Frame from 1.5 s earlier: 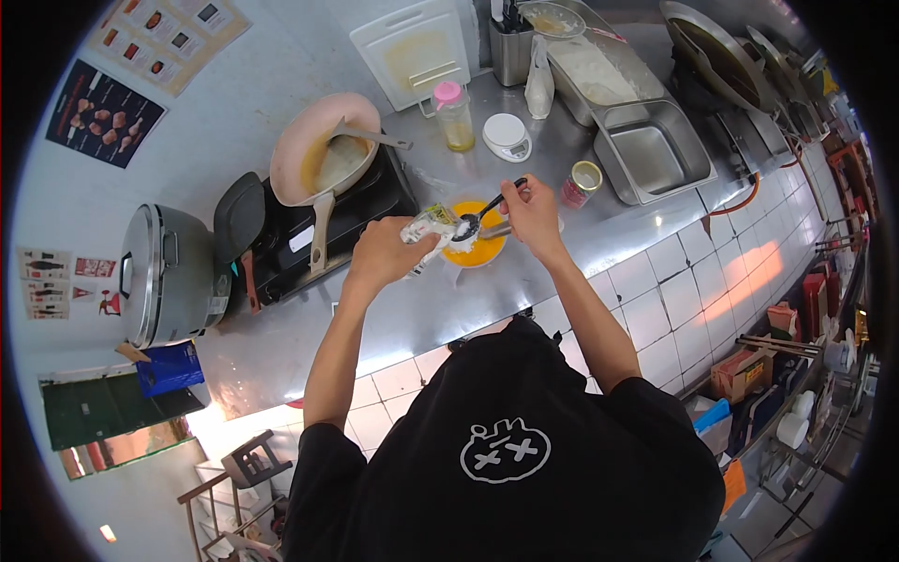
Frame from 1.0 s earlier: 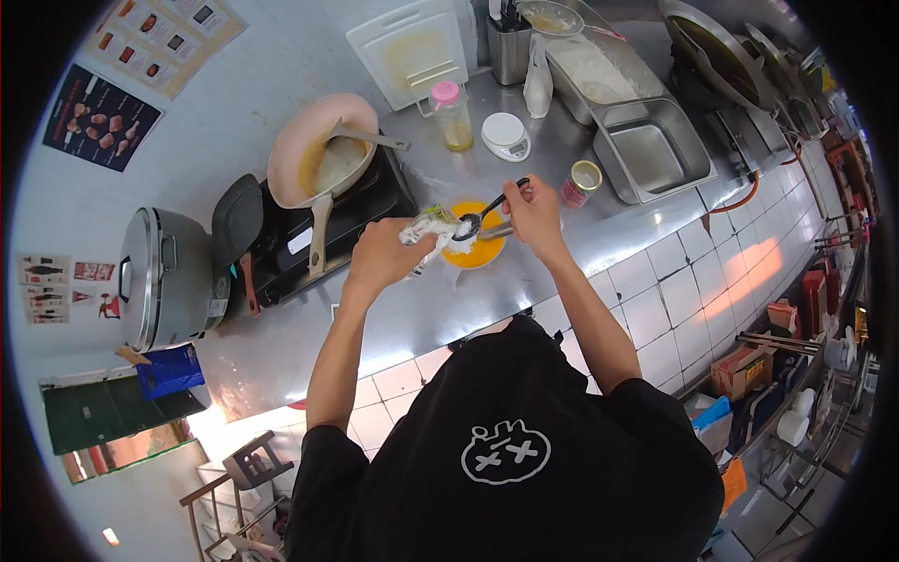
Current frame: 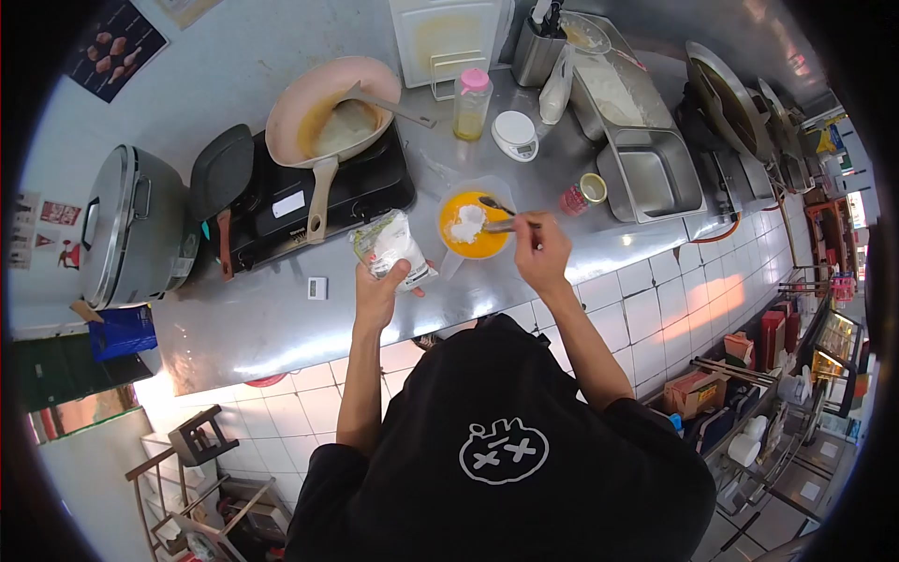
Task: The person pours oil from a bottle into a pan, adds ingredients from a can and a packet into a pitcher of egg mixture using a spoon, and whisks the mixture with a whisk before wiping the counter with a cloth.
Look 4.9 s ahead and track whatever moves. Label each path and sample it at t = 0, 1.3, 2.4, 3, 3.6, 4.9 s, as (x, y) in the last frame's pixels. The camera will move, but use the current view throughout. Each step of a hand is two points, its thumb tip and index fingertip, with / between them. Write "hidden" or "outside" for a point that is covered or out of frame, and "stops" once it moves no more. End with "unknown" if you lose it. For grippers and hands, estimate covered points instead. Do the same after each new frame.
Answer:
white powder packet: (389, 247) (487, 228) (464, 44) stops
black spoon: (506, 211) (590, 179) stops
round metal can lid: hidden hidden (555, 191) (555, 191) (552, 238) (596, 188)
left hand: (408, 260)/(409, 243) (514, 250)/(504, 224) (417, 243)/(415, 237) (430, 243)/(431, 239) (448, 261)/(449, 254) (460, 265)/(456, 260)
right hand: (519, 220)/(524, 220) (531, 212)/(526, 184) (468, 29)/(471, 27) (542, 209)/(542, 192) (544, 251)/(552, 229) (475, 225)/(472, 228)

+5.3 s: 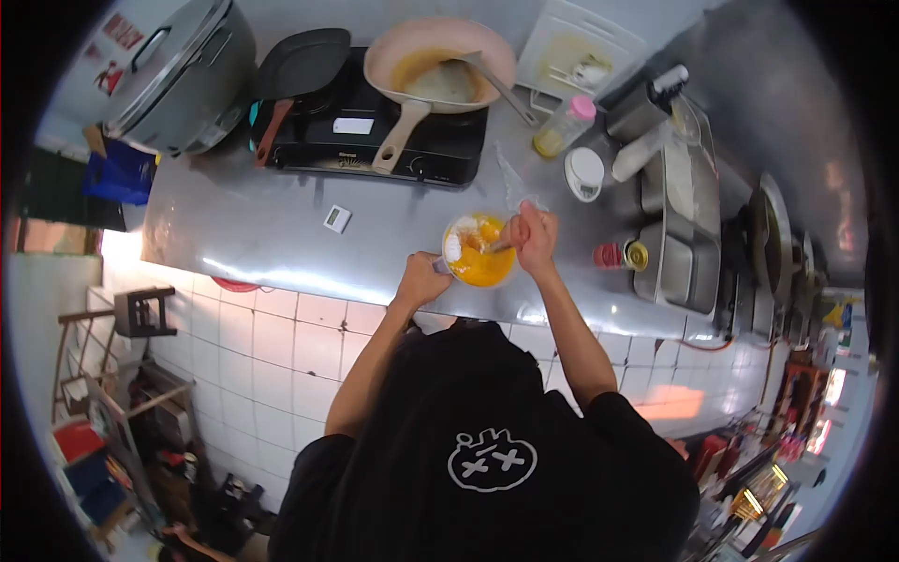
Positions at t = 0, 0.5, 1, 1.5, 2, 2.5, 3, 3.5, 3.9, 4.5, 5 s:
metal whisk: (499, 244) (502, 242) (500, 249) (501, 260) (498, 257) (496, 249) (493, 253) (503, 253) (500, 250) (507, 243) (524, 235)
left hand: (452, 273)/(448, 266) (445, 273)/(441, 266) (429, 241)/(431, 234) (421, 168)/(425, 185) (416, 168)/(430, 186) (418, 174)/(428, 181) (417, 175)/(430, 183) (406, 199)/(421, 209) (439, 283)/(432, 260) (412, 299)/(402, 280) (363, 319)/(362, 312)
right hand: (550, 198)/(546, 233) (542, 178)/(543, 214) (529, 205)/(528, 241) (533, 220)/(531, 255) (523, 211)/(525, 244) (500, 203)/(506, 234) (491, 210)/(497, 240) (506, 209)/(514, 242) (544, 204)/(549, 243) (523, 198)/(531, 233) (552, 197)/(550, 234)

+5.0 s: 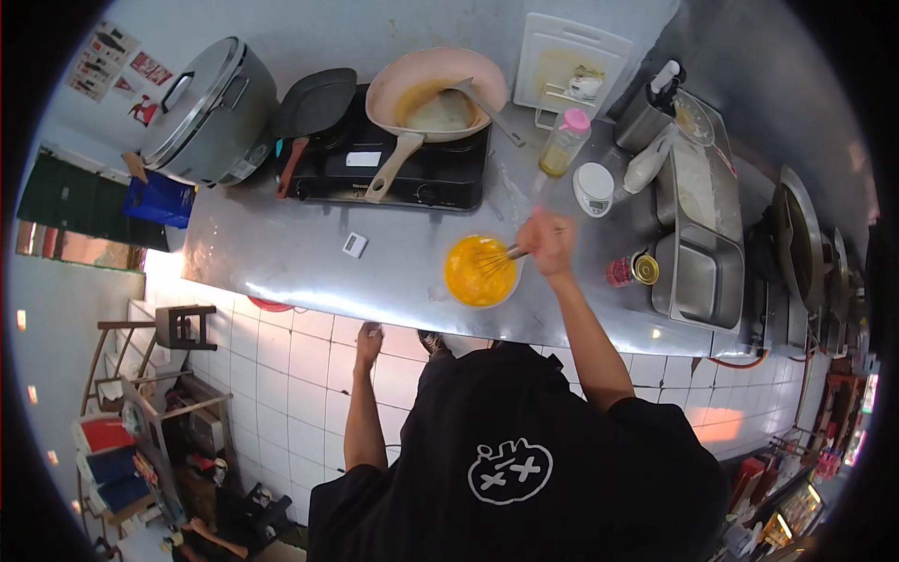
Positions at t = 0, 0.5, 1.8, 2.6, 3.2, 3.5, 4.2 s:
metal whisk: (511, 253) (503, 257) (501, 263) (495, 257) (491, 258) (474, 272) (488, 274)
left hand: (380, 337)/(380, 332) (435, 313)/(423, 282) (462, 297)/(452, 294) (454, 287)/(453, 283) (452, 291)/(452, 281) (449, 286)/(449, 279) (450, 296)/(451, 289)
right hand: (528, 212)/(531, 249) (530, 204)/(528, 241) (508, 227)/(511, 244) (522, 214)/(516, 251) (551, 206)/(540, 248) (507, 216)/(509, 252) (519, 221)/(521, 256)

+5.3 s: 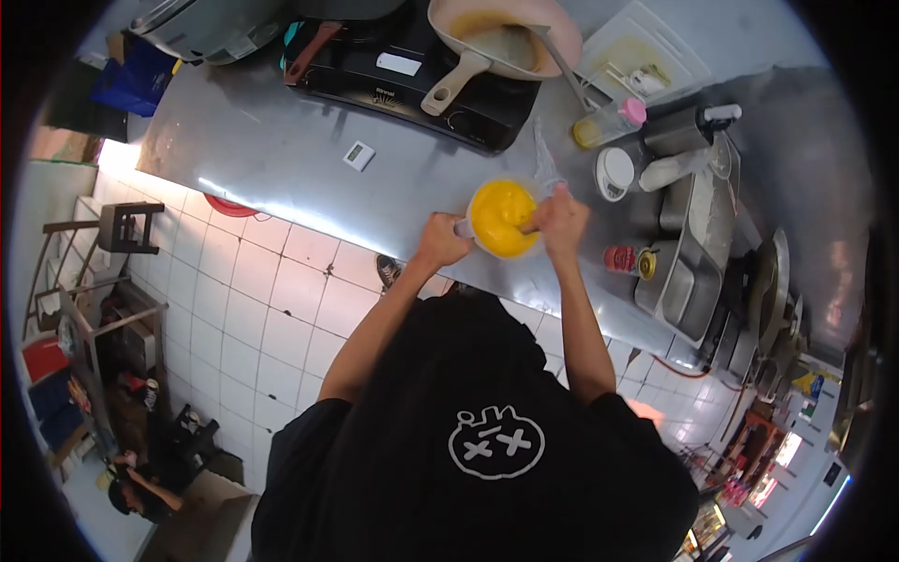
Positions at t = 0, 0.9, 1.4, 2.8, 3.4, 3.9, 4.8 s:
metal whisk: (528, 226) (516, 218) (534, 180) (556, 196) (536, 206) (549, 178) (537, 209)
right hand: (576, 183)/(563, 217) (546, 184)/(535, 228) (551, 119)/(547, 160) (615, 144)/(606, 158) (575, 144)/(577, 167) (581, 142)/(574, 145) (562, 148)/(565, 179)

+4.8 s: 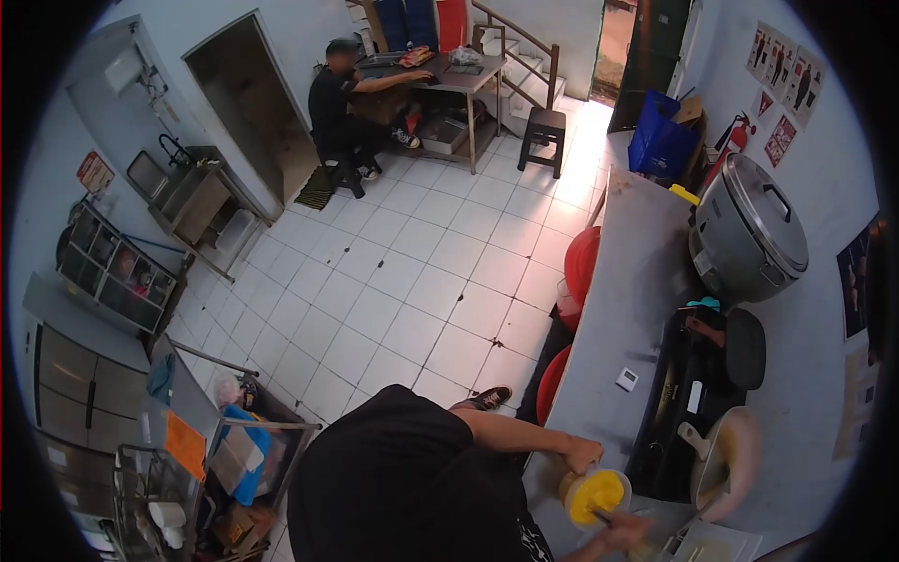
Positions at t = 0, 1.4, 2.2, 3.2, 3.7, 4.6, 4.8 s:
right hand: (653, 520)/(630, 529) (658, 552)/(651, 547) (660, 538)/(663, 526) (664, 543)/(640, 549) (652, 544)/(630, 548) (650, 532)/(626, 538) (644, 534)/(622, 540)

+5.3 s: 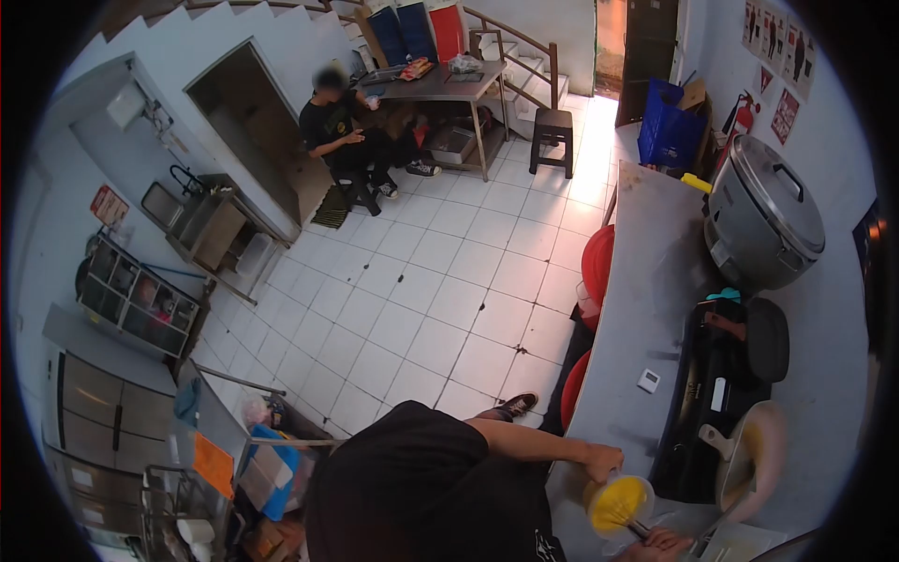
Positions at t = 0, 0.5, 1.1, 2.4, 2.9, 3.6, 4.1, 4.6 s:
metal whisk: (635, 527) (621, 522) (616, 528) (617, 519) (617, 518) (636, 521) (627, 507) (622, 525)
right hand: (683, 540)/(660, 544) (668, 529)/(643, 535) (650, 536)/(626, 546) (653, 535)/(630, 541) (657, 528)/(634, 537) (677, 526)/(655, 534) (666, 507)/(641, 522) (667, 524)/(645, 533)

